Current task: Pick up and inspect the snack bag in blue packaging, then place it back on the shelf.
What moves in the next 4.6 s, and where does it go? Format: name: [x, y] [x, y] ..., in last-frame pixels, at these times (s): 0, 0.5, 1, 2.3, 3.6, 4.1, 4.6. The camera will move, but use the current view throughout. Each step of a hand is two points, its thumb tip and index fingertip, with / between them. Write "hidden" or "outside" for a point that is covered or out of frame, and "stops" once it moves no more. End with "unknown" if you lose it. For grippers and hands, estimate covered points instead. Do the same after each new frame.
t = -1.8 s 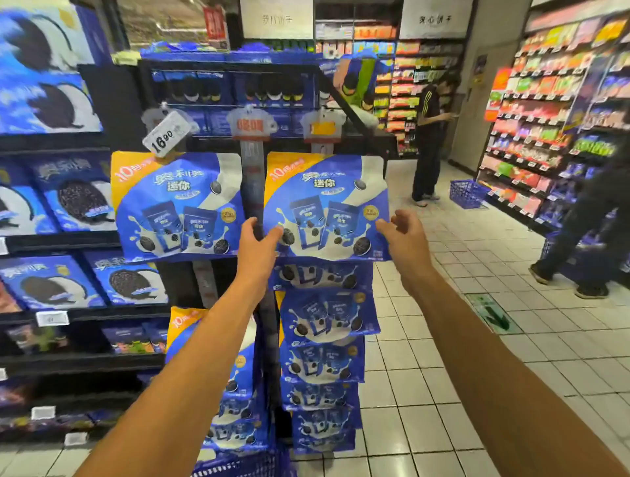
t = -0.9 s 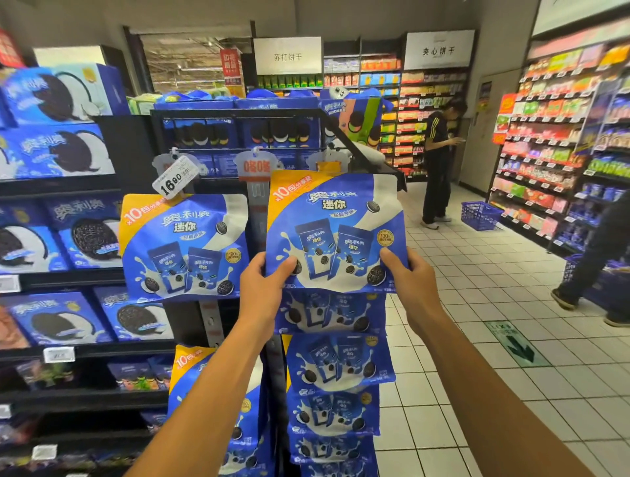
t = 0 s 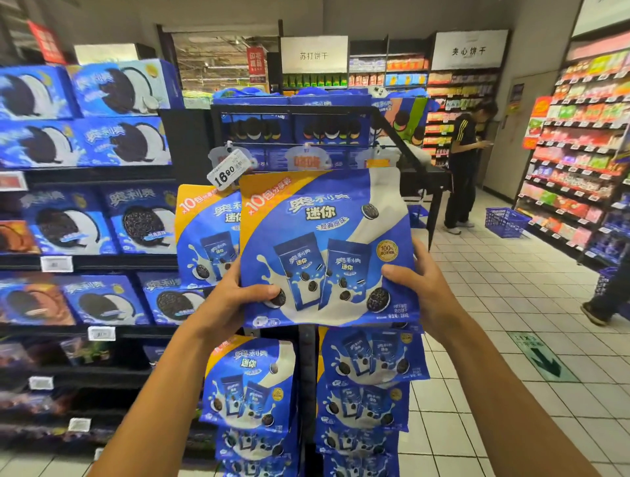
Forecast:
blue mini Oreo snack bag: [328, 248] [324, 250] [328, 229] [249, 213] [306, 247] [304, 251] [305, 252]
left hand: [276, 292]/[274, 251] [272, 287]/[270, 254] [284, 257]/[249, 215] [227, 258]/[232, 233] [244, 286]/[242, 250] [251, 302]/[235, 252] [248, 283]/[230, 220]
right hand: [382, 271]/[386, 237] [370, 271]/[372, 241] [365, 248]/[381, 217] [332, 233]/[345, 213] [355, 257]/[359, 232] [355, 281]/[366, 234] [349, 277]/[363, 231]

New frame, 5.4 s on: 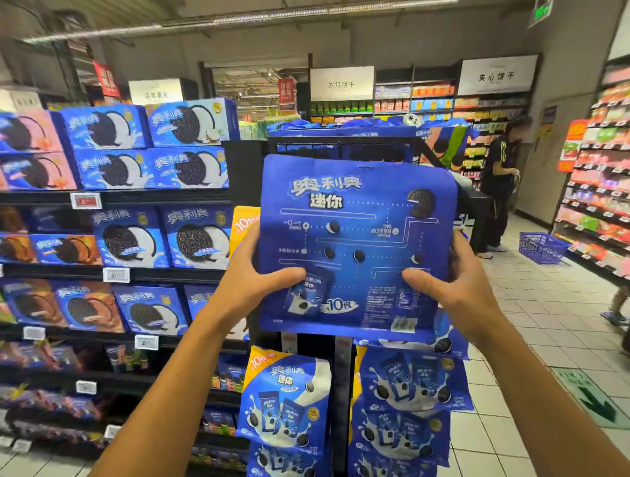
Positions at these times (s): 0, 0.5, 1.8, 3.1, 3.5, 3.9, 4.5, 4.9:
blue mini Oreo snack bag: [354, 248] [353, 261] [370, 242] [373, 246] [407, 239] [423, 243] [423, 266] [412, 268]
left hand: [303, 273]/[289, 223] [306, 263]/[297, 243] [307, 250]/[307, 229] [334, 245]/[349, 234] [385, 246]/[403, 226] [358, 251]/[351, 227] [354, 277]/[354, 254] [355, 275]/[347, 254]
right hand: [404, 272]/[422, 224] [406, 253]/[412, 230] [432, 244]/[413, 242] [416, 237]/[424, 219] [430, 229]/[414, 216] [497, 237]/[461, 236] [494, 258]/[476, 281] [505, 255]/[453, 256]

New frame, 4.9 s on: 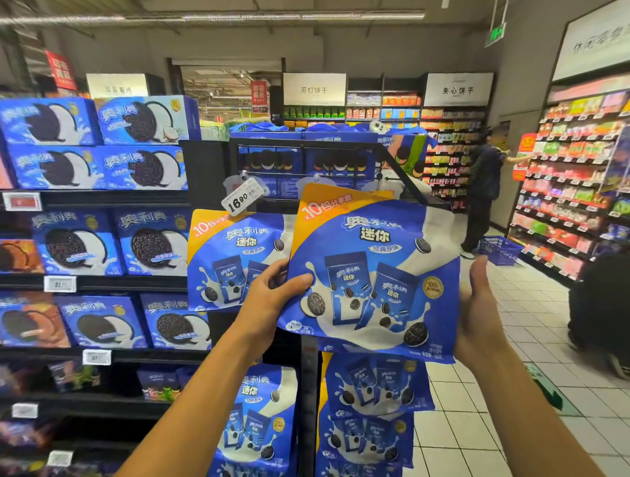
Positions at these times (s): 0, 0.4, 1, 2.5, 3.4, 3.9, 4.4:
blue mini Oreo snack bag: [372, 273] [370, 275] [379, 267] [387, 333] [382, 290] [387, 265] [386, 268]
left hand: [315, 281]/[308, 260] [312, 283]/[309, 261] [321, 251]/[329, 247] [344, 266]/[347, 274] [343, 226]/[339, 236] [347, 210]/[342, 218] [349, 215]/[344, 224]
right hand: [459, 259]/[412, 261] [425, 280]/[408, 268] [423, 274]/[402, 268] [431, 320]/[420, 312] [387, 229]/[387, 229] [388, 206]/[393, 208] [388, 216]/[396, 217]

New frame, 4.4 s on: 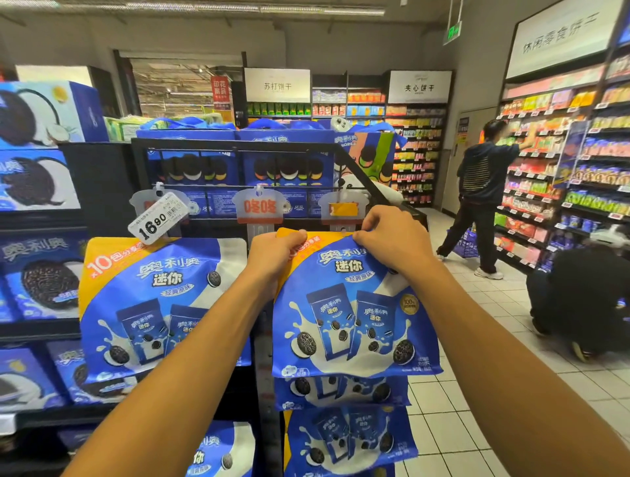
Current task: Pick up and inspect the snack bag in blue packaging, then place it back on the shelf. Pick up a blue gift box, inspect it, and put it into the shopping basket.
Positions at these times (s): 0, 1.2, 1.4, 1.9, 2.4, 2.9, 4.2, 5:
blue mini Oreo snack bag: [352, 303] [353, 309] [354, 307] [349, 302] [350, 303] [416, 316] stops
left hand: [305, 234]/[298, 247] [304, 252]/[304, 257] [303, 265]/[301, 267] [297, 300]/[297, 283] [296, 335]/[287, 309] [317, 422]/[328, 397] [450, 336]/[453, 332] [410, 253]/[407, 241]
right hand: [352, 232]/[363, 235] [362, 244]/[365, 234] [368, 252]/[371, 231] [387, 284]/[399, 238] [413, 319]/[425, 279] [448, 355]/[443, 335] [501, 314]/[494, 310] [397, 229]/[394, 225]

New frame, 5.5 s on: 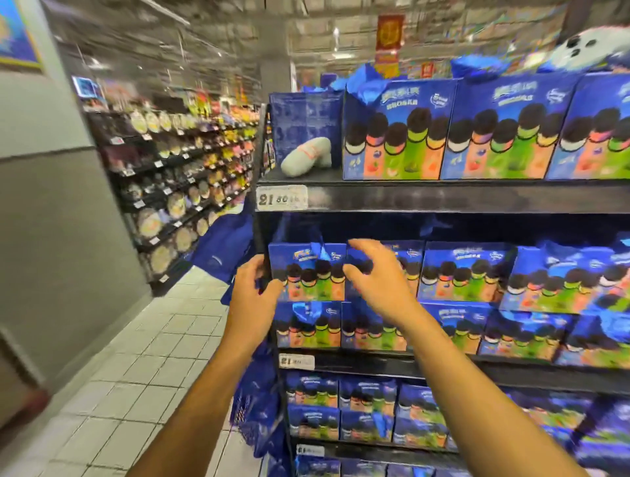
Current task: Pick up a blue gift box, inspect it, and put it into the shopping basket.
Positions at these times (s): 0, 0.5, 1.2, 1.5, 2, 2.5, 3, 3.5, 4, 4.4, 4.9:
blue Oreo gift box with ribbon handle: [308, 271] [309, 272] [308, 276] [312, 283] [322, 300] [368, 332] [393, 335] [397, 344] [377, 349] [353, 357] [364, 367]
left hand: [276, 280]/[270, 258] [292, 277]/[283, 261] [290, 292]/[281, 272] [282, 303]/[270, 277] [265, 313]/[273, 293] [324, 329]/[319, 302] [339, 339]/[369, 329] [340, 352]/[364, 332] [309, 356]/[329, 315] [307, 368]/[316, 326] [276, 364]/[300, 339]
right hand: [347, 266]/[350, 242] [330, 268]/[344, 250] [330, 282]/[338, 266] [325, 288]/[340, 268] [343, 304]/[346, 287] [424, 329]/[419, 329] [455, 325]/[431, 316] [468, 325]/[431, 325] [436, 348]/[391, 324] [355, 370]/[369, 331] [372, 383]/[368, 355]

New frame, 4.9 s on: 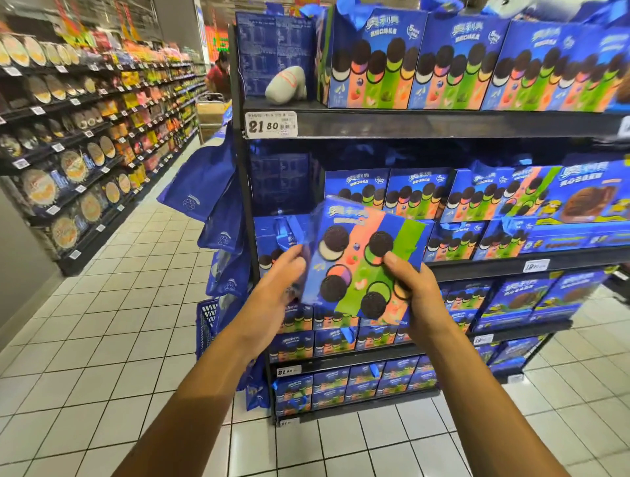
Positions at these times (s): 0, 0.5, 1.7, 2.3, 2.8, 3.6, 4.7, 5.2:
blue Oreo gift box with ribbon handle: [365, 262] [374, 273] [420, 232] [417, 222] [422, 232] [382, 274] [66, 390] [62, 327]
left hand: [307, 259]/[314, 246] [315, 266]/[337, 271] [435, 242]/[383, 205] [436, 244]/[382, 198] [370, 232]/[380, 224] [317, 289]/[316, 264] [4, 409]/[39, 401] [36, 323]/[48, 325]
right hand: [384, 262]/[374, 247] [439, 274]/[409, 263] [453, 230]/[429, 238] [467, 221]/[432, 226] [481, 234]/[456, 222] [441, 280]/[416, 255] [99, 407]/[108, 363] [97, 319]/[98, 314]

